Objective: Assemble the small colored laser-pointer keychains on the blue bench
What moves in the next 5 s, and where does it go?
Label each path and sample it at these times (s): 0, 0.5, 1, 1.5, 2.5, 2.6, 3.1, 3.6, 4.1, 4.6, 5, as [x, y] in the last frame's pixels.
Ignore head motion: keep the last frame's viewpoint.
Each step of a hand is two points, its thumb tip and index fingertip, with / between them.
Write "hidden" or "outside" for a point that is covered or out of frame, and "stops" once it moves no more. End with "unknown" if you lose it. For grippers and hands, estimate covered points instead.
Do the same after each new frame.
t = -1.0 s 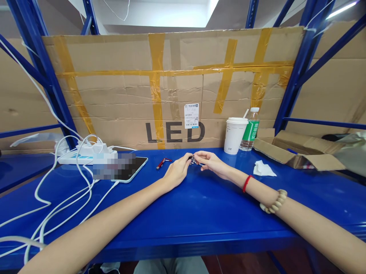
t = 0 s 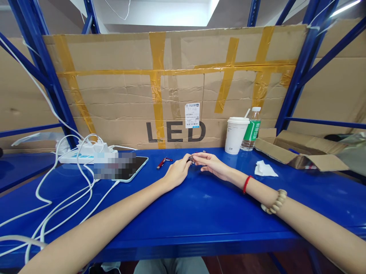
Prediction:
left hand: [191, 161]/[194, 161] [190, 163]/[193, 162] [186, 168]/[193, 163] [186, 166]/[193, 164] [191, 162]/[195, 157] stops
right hand: [195, 158]/[191, 156] [191, 162]/[191, 158] [189, 167]/[188, 164] [189, 166]/[188, 164] [192, 163]/[191, 162] [192, 163]/[191, 163] [192, 161]/[193, 165] [193, 158]/[198, 168] [193, 158]/[197, 169] [193, 159]/[193, 159] [194, 162]/[193, 162]

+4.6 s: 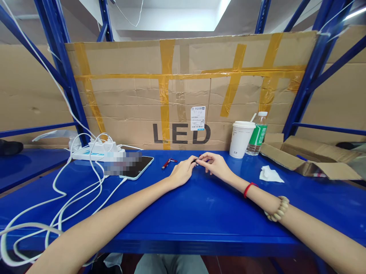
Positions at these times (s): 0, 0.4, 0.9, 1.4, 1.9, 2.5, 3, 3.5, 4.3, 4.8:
dark laser pointer body: [195, 161] [196, 162] [197, 165] [195, 164] [195, 163] [197, 166] [198, 168] [196, 162] stops
left hand: [195, 162]/[199, 161] [196, 164]/[200, 163] [199, 168]/[200, 169] [197, 167]/[199, 164] [196, 164]/[199, 165] [198, 167]/[202, 167] [199, 169]/[203, 171] [198, 165]/[201, 164] [197, 165]/[200, 165] [195, 163]/[197, 164]
right hand: [198, 161]/[198, 161] [199, 164]/[198, 164] [201, 167]/[202, 168] [197, 164]/[199, 168] [196, 162]/[199, 165] [201, 166]/[201, 166] [200, 169]/[205, 171] [198, 163]/[201, 167] [199, 163]/[204, 168] [198, 163]/[196, 162]

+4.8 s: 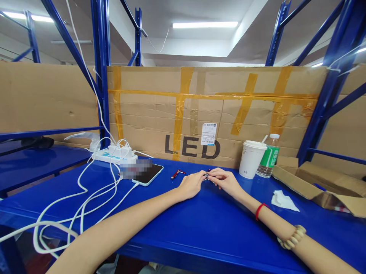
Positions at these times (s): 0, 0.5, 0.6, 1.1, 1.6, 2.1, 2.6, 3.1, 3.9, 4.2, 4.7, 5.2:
left hand: [205, 177]/[207, 178] [208, 183]/[208, 183] [208, 184]/[209, 183] [207, 183]/[207, 182] [206, 181]/[207, 179] [206, 181]/[208, 179] [204, 177]/[205, 177] [201, 178]/[203, 176] [201, 176]/[201, 177] [203, 175]/[201, 176] [204, 180]/[203, 178] [204, 180]/[203, 178]
right hand: [208, 178]/[206, 176] [211, 184]/[212, 184] [210, 185]/[213, 186] [208, 182]/[213, 186] [207, 182]/[211, 185] [207, 181]/[208, 183] [217, 175]/[216, 173] [213, 181]/[213, 174] [218, 182]/[217, 184] [210, 184]/[209, 184] [215, 181]/[212, 180] [260, 178]/[257, 174]

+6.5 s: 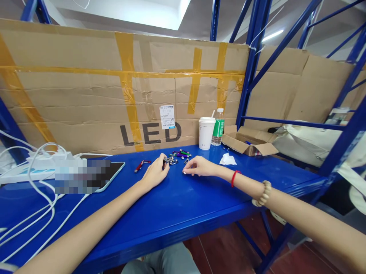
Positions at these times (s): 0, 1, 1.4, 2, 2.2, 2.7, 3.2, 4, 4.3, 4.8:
silver button battery: [184, 172] [184, 175] [184, 175] [184, 175] [184, 175] [184, 175] [184, 175] [184, 175] [181, 176] [170, 162]
silver button battery: hidden hidden hidden hidden hidden [218, 151] [203, 155] [172, 171] stops
right hand: [183, 172]/[183, 173] [204, 150]/[203, 150] [224, 150]/[222, 150] [226, 148]/[223, 150] [225, 148]/[222, 150] [219, 152]/[217, 152] [205, 156]/[203, 156] [177, 171]/[174, 167] [183, 179]/[180, 176] [170, 166]/[169, 166]

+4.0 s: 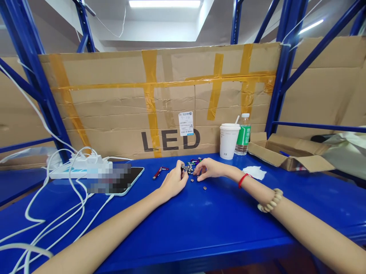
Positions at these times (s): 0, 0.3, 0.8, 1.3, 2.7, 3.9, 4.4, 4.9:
dark laser pointer body: [183, 171] [183, 171] [183, 169] [185, 169] [184, 171] [186, 172] [185, 170] [172, 165]
silver button battery: [205, 188] [201, 188] [189, 171] [187, 168] hidden hidden hidden hidden
silver button battery: [192, 180] [192, 180] [192, 180] [192, 180] [192, 180] [190, 173] [186, 170] hidden
left hand: [186, 172]/[186, 169] [186, 173]/[185, 168] [186, 169]/[188, 169] [187, 170]/[189, 173] [186, 172]/[190, 173] [190, 171]/[193, 173] [188, 171]/[190, 173] [177, 165]/[174, 167]
right hand: [197, 182]/[194, 177] [205, 192]/[200, 188] [190, 176]/[189, 176] [188, 169]/[187, 167] [187, 172]/[186, 171] [192, 173]/[192, 174] [187, 171]/[188, 172] [196, 165]/[192, 165]

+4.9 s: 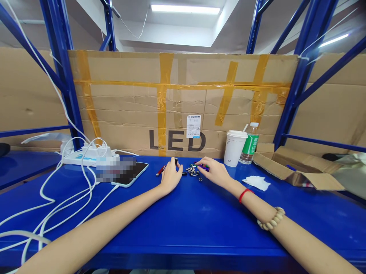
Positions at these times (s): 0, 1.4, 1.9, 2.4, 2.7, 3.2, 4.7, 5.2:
dark laser pointer body: [177, 164] [188, 170] [188, 170] [187, 168] [189, 169] [192, 168] [193, 173] [193, 173]
small metal end cap: [200, 179] [200, 179] [200, 179] [198, 183] [197, 176] [195, 165] [196, 173] [194, 173]
left hand: [181, 165]/[178, 166] [189, 173]/[188, 174] [189, 173]/[188, 173] [191, 168]/[189, 172] [192, 169]/[192, 174] [192, 170]/[195, 170] [194, 177]/[199, 175] [194, 174]/[196, 173]
right hand: [199, 167]/[195, 166] [195, 164]/[193, 163] [194, 174]/[193, 171] [196, 185]/[198, 181] [196, 178]/[200, 174] [196, 165]/[192, 164] [196, 176]/[200, 177] [194, 173]/[199, 174]

